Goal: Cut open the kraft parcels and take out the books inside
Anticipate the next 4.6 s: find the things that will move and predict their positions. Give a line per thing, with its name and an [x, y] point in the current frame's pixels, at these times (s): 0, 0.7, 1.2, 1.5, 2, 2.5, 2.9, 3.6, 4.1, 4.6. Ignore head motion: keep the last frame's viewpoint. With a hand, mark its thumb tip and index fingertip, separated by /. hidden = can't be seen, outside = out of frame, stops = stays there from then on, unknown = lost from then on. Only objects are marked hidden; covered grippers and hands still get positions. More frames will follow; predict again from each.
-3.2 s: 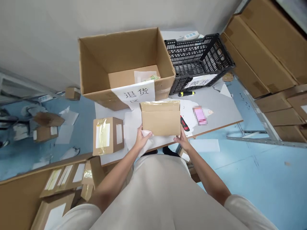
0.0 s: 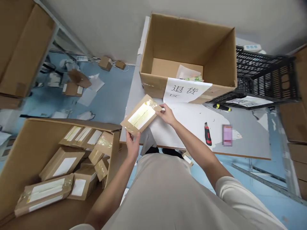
taped kraft parcel with white labels: [141, 116] [184, 129] [184, 129] [182, 128] [182, 127] [182, 130] [182, 129] [180, 130] [183, 131] [184, 129]
right hand: [157, 112]/[159, 108] [197, 145]/[200, 139] [200, 140]/[201, 135] [197, 142]/[199, 134] [199, 143]/[200, 135] [198, 144]/[200, 138] [197, 142]/[198, 137] [198, 142]/[197, 135] [202, 140]/[201, 132] [205, 138]/[209, 132]

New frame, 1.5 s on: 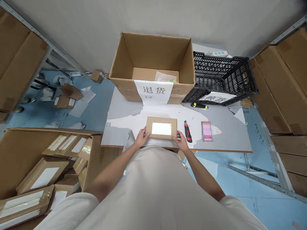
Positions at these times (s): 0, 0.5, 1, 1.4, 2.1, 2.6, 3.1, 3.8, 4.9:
red and black utility knife: [188, 132] [188, 132] [188, 132] [188, 132] [188, 132] [188, 132] [187, 130] [158, 127] [196, 128]
left hand: [150, 135]/[147, 127] [149, 136]/[147, 130] [148, 136]/[145, 128] [149, 135]/[146, 130] [145, 141]/[146, 133] [149, 136]/[147, 130] [150, 133]/[147, 127] [155, 138]/[158, 135] [157, 138]/[159, 135]
right hand: [173, 138]/[176, 131] [174, 139]/[177, 132] [174, 140]/[177, 134] [173, 139]/[175, 134] [176, 139]/[175, 133] [176, 136]/[177, 128] [184, 135]/[188, 130] [166, 129]/[155, 126] [203, 134]/[197, 127]

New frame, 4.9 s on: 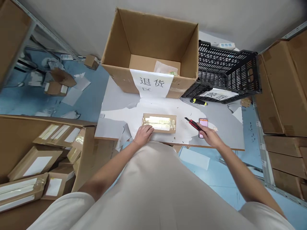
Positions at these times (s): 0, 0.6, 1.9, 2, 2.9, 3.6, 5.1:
red and black utility knife: [194, 125] [183, 130] [178, 129] [176, 123] [170, 136] [181, 126] [192, 132]
left hand: [153, 133]/[155, 131] [157, 133]/[154, 115] [153, 123]/[151, 115] [148, 121]/[148, 117] [154, 108]/[154, 102] [152, 126]/[153, 111] [156, 129]/[154, 113]
right hand: [200, 132]/[194, 124] [186, 134]/[186, 127] [179, 130]/[179, 129] [177, 124]/[177, 123] [171, 135]/[171, 135] [181, 129]/[183, 123] [192, 137]/[195, 129]

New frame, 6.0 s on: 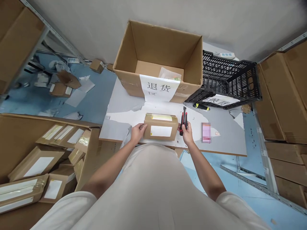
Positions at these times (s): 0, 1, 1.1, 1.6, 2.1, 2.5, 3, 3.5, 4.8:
taped kraft parcel with white labels: [161, 127] [162, 127] [162, 126] [163, 123] [162, 122] [162, 120] [161, 119] [163, 119] [166, 120]
red and black utility knife: [183, 121] [180, 131] [183, 128] [183, 124] [170, 121] [159, 118] [162, 117] [187, 122] [186, 128]
left hand: [146, 126]/[145, 125] [146, 133]/[147, 129] [147, 131]/[146, 126] [150, 122]/[148, 119] [157, 130]/[160, 127] [154, 128]/[159, 126] [154, 127]/[159, 125] [153, 126]/[159, 124] [160, 129]/[159, 112]
right hand: [182, 126]/[182, 122] [182, 133]/[181, 131] [184, 131]/[183, 129] [184, 126]/[183, 124] unknown

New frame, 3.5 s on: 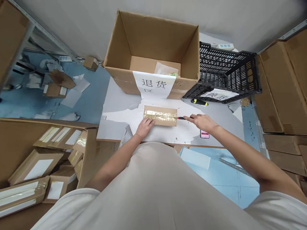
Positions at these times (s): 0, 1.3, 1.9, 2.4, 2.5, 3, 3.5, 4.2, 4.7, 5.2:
red and black utility knife: [185, 118] [188, 125] [193, 131] [173, 119] [173, 120] [175, 135] [183, 114] [186, 122] [186, 124] [192, 131]
left hand: [150, 124]/[156, 121] [157, 127]/[156, 109] [160, 125]/[156, 108] [152, 129]/[152, 125] [153, 129]/[151, 124] [153, 127]/[160, 105] [148, 127]/[146, 120] [152, 128]/[150, 108] [153, 128]/[152, 109] [153, 129]/[153, 109]
right hand: [197, 121]/[184, 117] [187, 128]/[186, 121] [191, 134]/[190, 130] [174, 120]/[173, 118] [174, 122]/[174, 120] [174, 135]/[173, 134] [184, 115]/[182, 113] [185, 125]/[185, 119] [186, 128]/[184, 121] [192, 135]/[190, 128]

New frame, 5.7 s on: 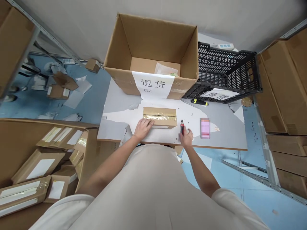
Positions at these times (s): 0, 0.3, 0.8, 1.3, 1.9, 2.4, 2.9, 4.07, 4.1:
taped kraft parcel with white labels: [160, 118] [158, 119] [158, 119] [158, 121] [158, 122] [156, 122] [150, 119] stops
red and black utility knife: [182, 129] [175, 139] stops
dark green and yellow illustrated book: hidden hidden hidden [159, 118] [159, 118] [157, 119] [157, 118] [157, 105] [159, 105]
white foam sleeve: hidden hidden [156, 118] [156, 118] [156, 118] [152, 120] [150, 121] [123, 98] [122, 100]
left hand: [149, 126]/[155, 122] [148, 129]/[154, 126] [150, 129]/[148, 114] [154, 124]/[152, 112] [153, 131]/[142, 115] [154, 131]/[142, 115] [153, 126]/[138, 103] [105, 105]/[109, 106] [101, 108]/[103, 105]
right hand: [181, 132]/[184, 125] [172, 116]/[170, 110] [167, 124]/[165, 121] [166, 128]/[163, 126] [173, 125]/[173, 118] [168, 116]/[165, 115] [174, 113]/[171, 112] [170, 115]/[169, 103] [172, 116]/[171, 104]

